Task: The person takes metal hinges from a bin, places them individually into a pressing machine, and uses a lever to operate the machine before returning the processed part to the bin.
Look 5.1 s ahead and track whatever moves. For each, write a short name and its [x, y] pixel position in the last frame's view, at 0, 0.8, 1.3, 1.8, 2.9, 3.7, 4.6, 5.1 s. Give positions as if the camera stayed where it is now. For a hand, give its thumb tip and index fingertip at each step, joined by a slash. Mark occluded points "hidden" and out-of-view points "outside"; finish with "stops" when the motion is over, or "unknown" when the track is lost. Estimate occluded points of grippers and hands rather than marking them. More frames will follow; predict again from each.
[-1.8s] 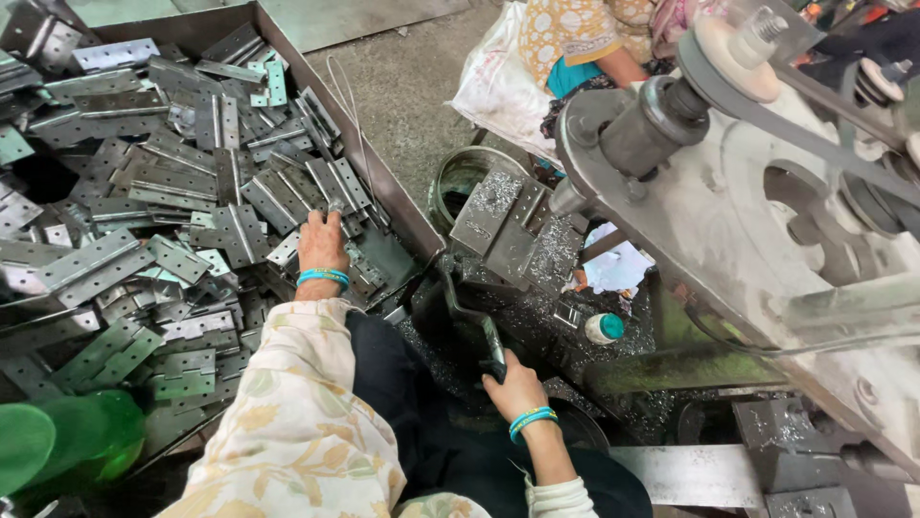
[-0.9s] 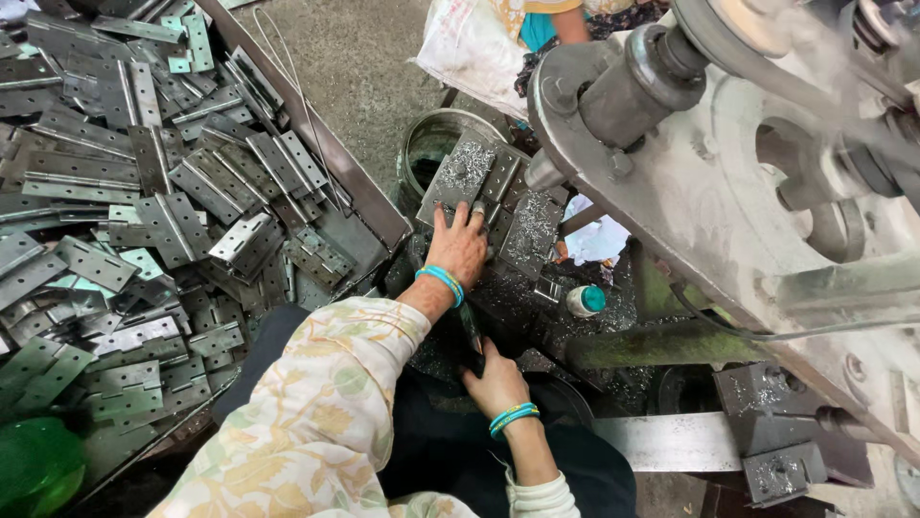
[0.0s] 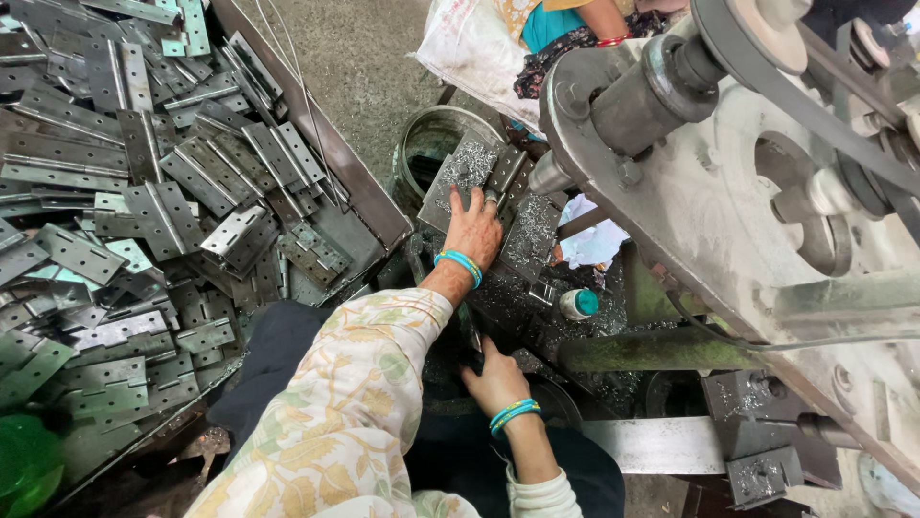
steel hinge with holes: [502, 176] [503, 171] [510, 178] [509, 169] [507, 182] [500, 202] [503, 228] [492, 237]
left hand: [492, 230]/[488, 224] [490, 232]/[483, 217] [487, 239]/[485, 228] [485, 230]/[483, 218] [493, 218]/[488, 204] [487, 245]/[482, 240] [500, 239]/[495, 223] [475, 222]/[479, 204]
right hand: [465, 370]/[485, 336] [462, 368]/[482, 337] [464, 373]/[484, 340] [448, 382]/[470, 350] [459, 375]/[480, 343] [473, 363]/[489, 337] [505, 308]/[528, 279] [498, 272]/[506, 245]

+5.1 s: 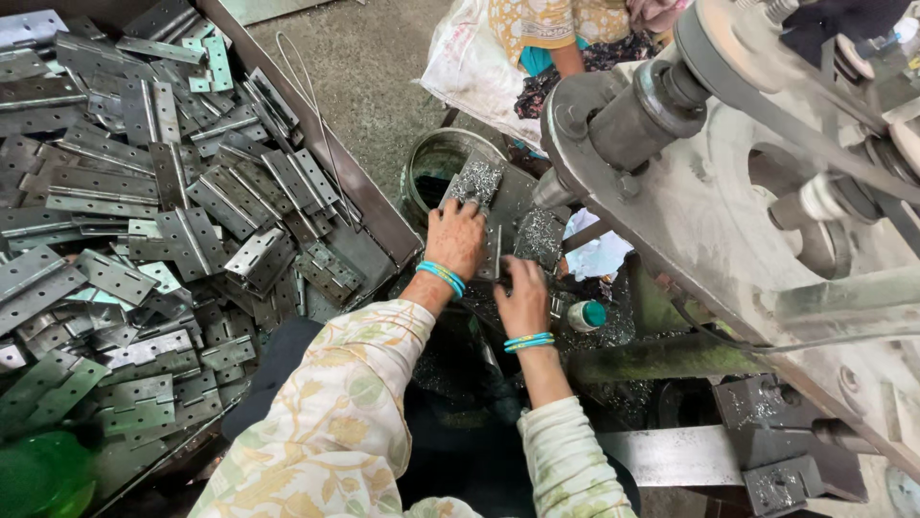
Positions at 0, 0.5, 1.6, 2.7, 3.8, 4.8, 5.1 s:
bent metal lever with black grip: [482, 344] [476, 331] [461, 347] [459, 348] [467, 329] [477, 333] [477, 332]
steel hinge with holes: [493, 252] [489, 230] [498, 211] [505, 195] hidden hidden hidden
steel hinge with holes: [260, 258] [260, 258] [260, 258] [260, 258] [247, 254] [271, 252] [476, 231]
left hand: [476, 238]/[479, 221] [485, 259]/[480, 247] [483, 244]/[481, 235] [496, 236]/[492, 227] [266, 252]/[267, 245] [299, 253]/[256, 224] [464, 237]/[461, 191]
right hand: [500, 287]/[506, 260] [472, 368]/[491, 334] [453, 396]/[474, 362] [450, 402]/[474, 365] [474, 374]/[484, 348] [472, 378]/[484, 354] [471, 377]/[488, 343]

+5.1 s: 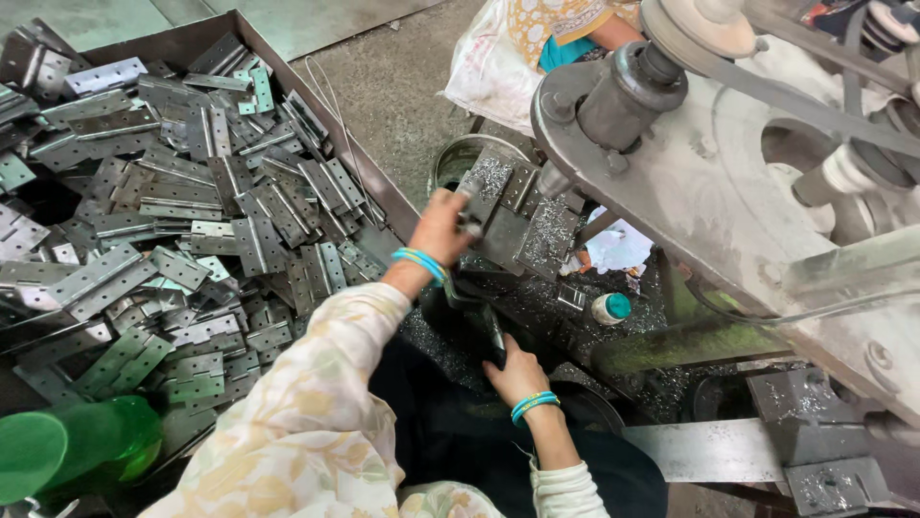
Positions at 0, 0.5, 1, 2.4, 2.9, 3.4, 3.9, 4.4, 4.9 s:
bent metal lever with black grip: [489, 319] [490, 321] [487, 322] [481, 329] [478, 332] [475, 338] [486, 324] stops
steel hinge with holes: [470, 213] [503, 233] [506, 192] [506, 198] [507, 195] [511, 186] [504, 214] [502, 239] [514, 229]
left hand: [476, 232]/[472, 189] [494, 280]/[500, 273] [494, 244]/[492, 243] [496, 228]/[495, 223] [498, 235]/[494, 226] [503, 226]/[500, 215] [491, 257]/[489, 251] [494, 269]/[494, 258] [519, 240]/[518, 231]
right hand: [487, 364]/[504, 334] [483, 364]/[502, 332] [484, 366]/[502, 331] [484, 375]/[502, 345] [474, 381]/[493, 348] [469, 391]/[489, 360] [485, 365]/[502, 337] [490, 363]/[506, 335] [553, 278]/[572, 256]

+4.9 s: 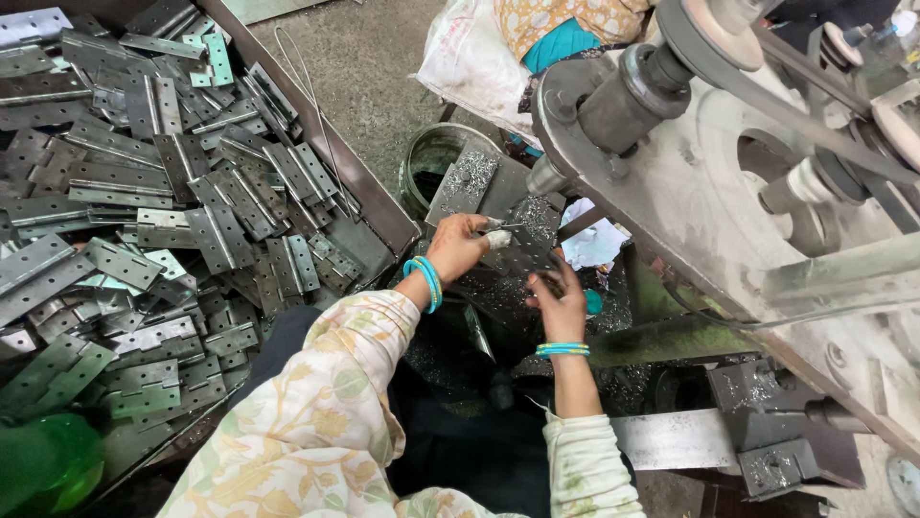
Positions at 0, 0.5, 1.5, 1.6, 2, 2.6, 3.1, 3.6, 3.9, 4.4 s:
bent metal lever with black grip: [476, 329] [476, 329] [455, 336] [455, 334] [452, 333] [451, 338] [462, 336] [452, 343] [466, 324] [462, 309]
steel hinge with holes: [503, 230] [485, 232] [484, 214] [483, 211] [489, 199] [488, 199] [495, 201] [495, 184] hidden hidden
left hand: [503, 239]/[501, 229] [466, 235]/[466, 223] [474, 244]/[469, 240] [471, 246]/[468, 239] [474, 231]/[471, 221] [475, 224]/[471, 220] [479, 239]/[476, 230] [479, 226]/[477, 213] [438, 217]/[437, 198] [303, 274]/[296, 262]
right hand: [534, 277]/[553, 255] [480, 275]/[484, 247] [445, 385]/[463, 353] [448, 381]/[469, 348] [447, 381]/[467, 350] [446, 383]/[464, 351] [459, 381]/[477, 349] [449, 388]/[467, 357] [470, 369]/[488, 338] [472, 352]/[487, 320]

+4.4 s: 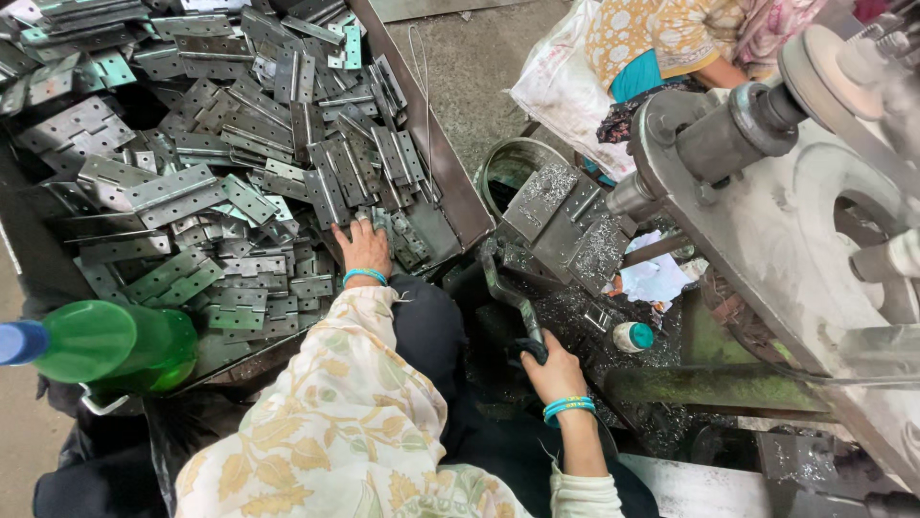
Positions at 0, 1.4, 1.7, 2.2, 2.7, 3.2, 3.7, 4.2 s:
bent metal lever with black grip: [525, 311] [528, 312] [531, 315] [531, 313] [529, 316] [528, 316] [513, 330] [520, 322]
steel hinge with holes: [326, 196] [358, 219] [368, 223] [383, 175] [581, 198] [601, 207] [599, 194] [599, 188]
left hand: [380, 247]/[376, 235] [386, 262]/[380, 244] [362, 235]/[349, 207] [383, 204]/[379, 174] [544, 220]/[546, 189] [550, 266]/[544, 254] [552, 248]/[549, 238] [552, 244]/[549, 241]
right hand: [525, 354]/[543, 328] [523, 357]/[546, 328] [524, 361]/[543, 332] [521, 360]/[545, 330] [520, 363]/[544, 334] [516, 360]/[542, 329] [498, 377]/[526, 345] [512, 367]/[532, 340]

